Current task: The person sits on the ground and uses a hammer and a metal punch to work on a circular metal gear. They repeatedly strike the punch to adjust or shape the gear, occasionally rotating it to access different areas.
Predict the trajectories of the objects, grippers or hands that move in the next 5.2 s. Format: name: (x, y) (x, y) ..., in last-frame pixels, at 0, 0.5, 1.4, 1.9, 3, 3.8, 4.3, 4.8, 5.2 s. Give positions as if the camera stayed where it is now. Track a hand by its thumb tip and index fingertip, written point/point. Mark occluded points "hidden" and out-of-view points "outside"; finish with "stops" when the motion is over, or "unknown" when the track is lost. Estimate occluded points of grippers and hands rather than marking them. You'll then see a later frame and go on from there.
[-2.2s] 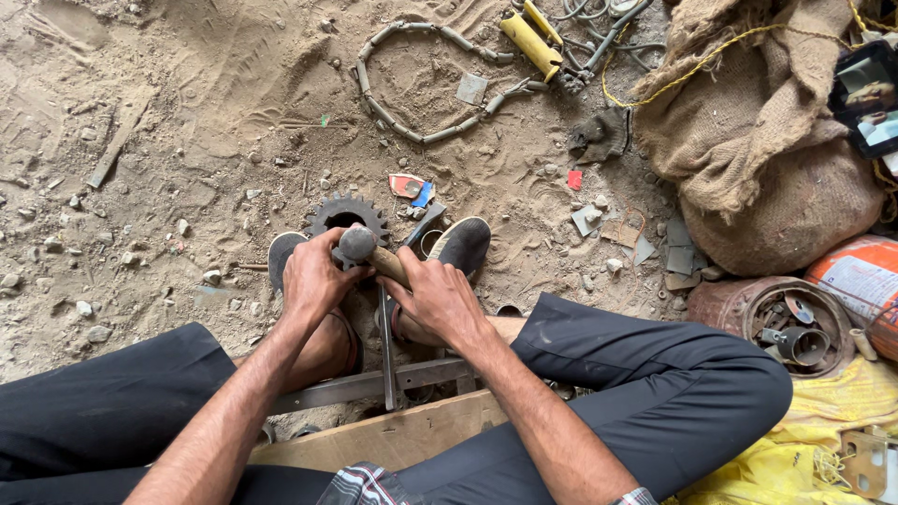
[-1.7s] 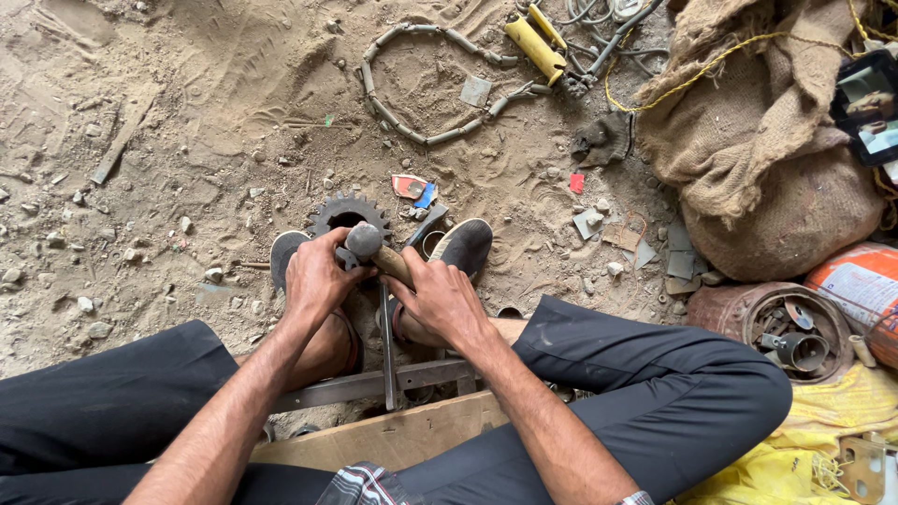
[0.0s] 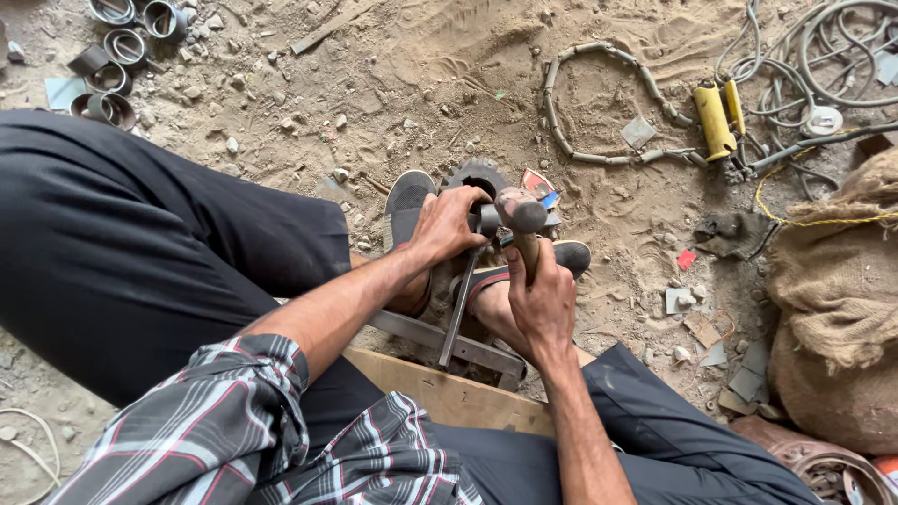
wooden-handled hammer: (525, 231) (510, 233) (522, 241) (513, 233) (508, 232) (502, 262) (496, 247) (501, 244) (495, 251)
short steel ring: (485, 219) (479, 219) (485, 216) (480, 221) (470, 221) (563, 239) (545, 225) hidden hidden
left hand: (488, 244)/(487, 201) (489, 247)/(486, 197) (486, 240)/(482, 199) (480, 246)/(481, 205) (476, 244)/(485, 198) (555, 268)/(580, 217) (547, 254)/(547, 200) outside (621, 325)/(635, 316)
right hand: (509, 249)/(526, 257) (502, 249)/(522, 259) (511, 258)/(523, 264) (502, 254)/(515, 257) (498, 251)/(516, 255) (487, 277)/(500, 262) (492, 270)/(502, 276) (495, 265)/(516, 268) (487, 276)/(506, 279)

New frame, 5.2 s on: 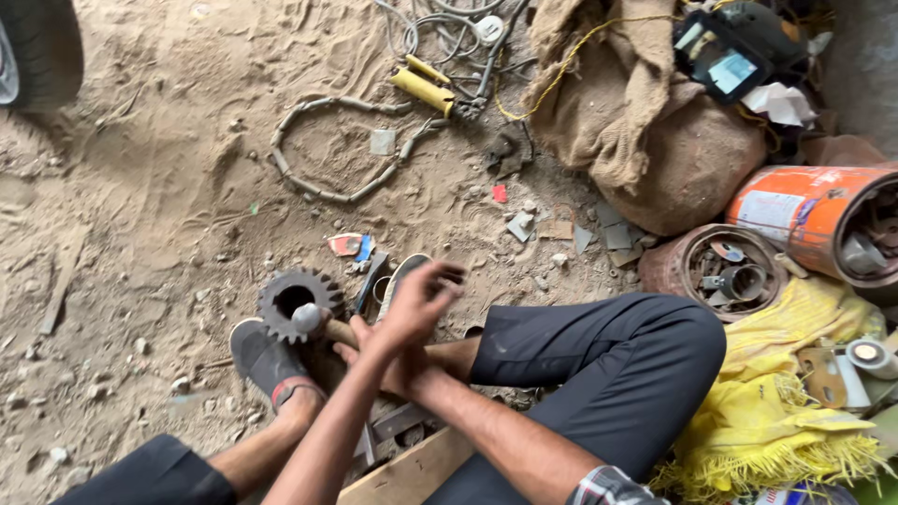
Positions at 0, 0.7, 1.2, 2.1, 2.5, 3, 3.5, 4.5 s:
wooden-handled hammer: (328, 327) (334, 323) (335, 326) (340, 332) (347, 339) (350, 338) (323, 316) (312, 314)
short steel ring: (474, 332) hidden hidden (274, 299) (279, 289) (255, 291) (260, 291) (285, 319)
left hand: (460, 288)/(465, 271) (495, 344)/(521, 342) (508, 323)/(512, 303) (260, 299)/(269, 290) (269, 287)/(279, 282) (210, 301)/(262, 249) (283, 301)/(241, 276) (308, 324)/(288, 293)
right hand: (340, 350)/(360, 335) (355, 356)/(355, 320) (365, 363)/(360, 336) (338, 350)/(358, 336) (343, 358)/(364, 343) (346, 356)/(364, 340) (325, 341)/(353, 335) (312, 334)/(340, 324)

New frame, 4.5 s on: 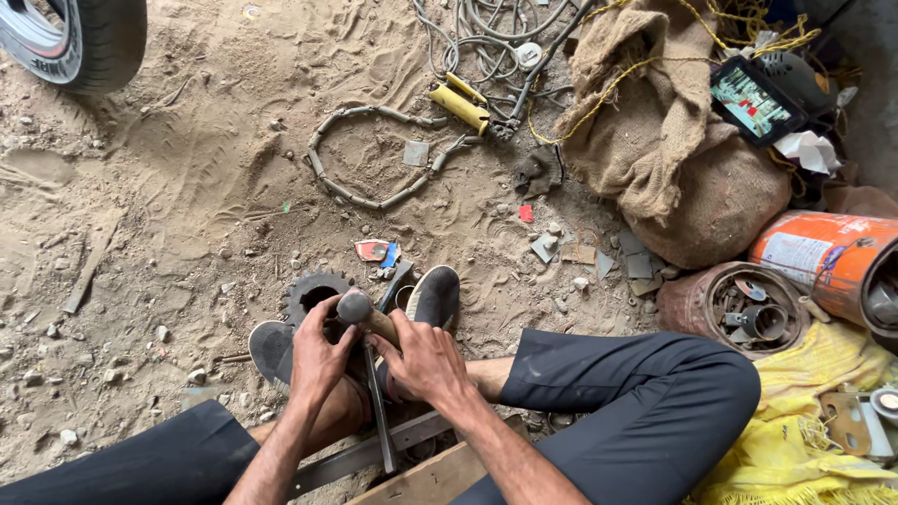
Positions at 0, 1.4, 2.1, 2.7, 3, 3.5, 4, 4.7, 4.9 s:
wooden-handled hammer: (370, 317) (375, 327) (383, 316) (366, 321) (355, 324) (380, 321) (383, 332) (395, 305) (390, 306)
short steel ring: (337, 320) (338, 320) (348, 314) (338, 315) (332, 316) (300, 284) (355, 290) (322, 293) (340, 303)
left hand: (358, 327)/(341, 294) (358, 329)/(340, 295) (366, 331)/(340, 296) (358, 330)/(333, 294) (353, 333)/(331, 298) (328, 295)/(286, 279) (378, 302)/(325, 273) (341, 298)/(317, 277) (359, 313)/(335, 293)
right hand: (371, 337)/(394, 330) (376, 346)/(393, 325) (379, 339)/(398, 316) (365, 337)/(383, 326) (357, 346)/(361, 330) (380, 341)/(401, 337) (377, 351)/(394, 337) (390, 324)/(400, 333) (381, 325)/(400, 329)

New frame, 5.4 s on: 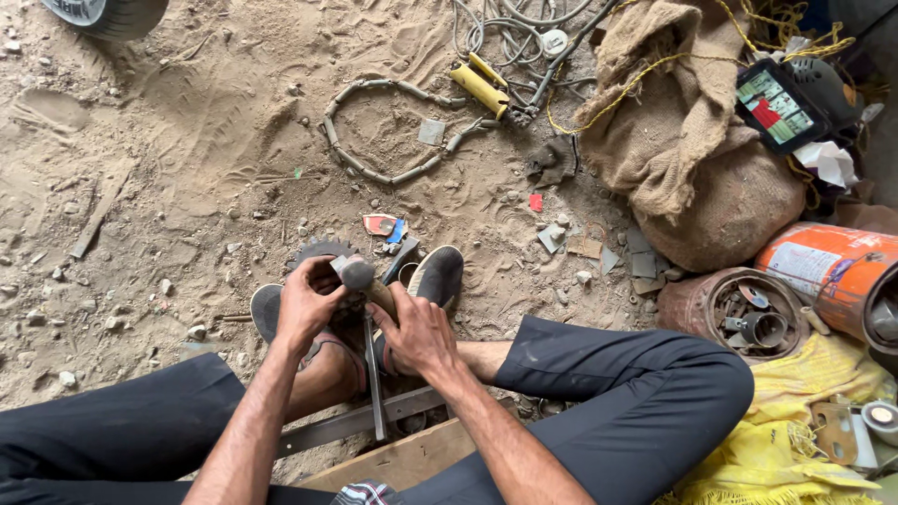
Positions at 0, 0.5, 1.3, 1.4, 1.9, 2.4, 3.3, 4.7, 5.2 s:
wooden-handled hammer: (370, 286) (366, 287) (377, 281) (378, 281) (394, 263) (385, 272) (380, 275) (365, 281) (359, 285)
right hand: (367, 305)/(393, 304) (368, 304)/(394, 303) (377, 300)/(400, 294) (379, 297)/(398, 294) (391, 282)/(407, 284) (382, 287)/(399, 286) (375, 292)/(399, 287) (365, 299)/(390, 299) (362, 306)/(385, 295)

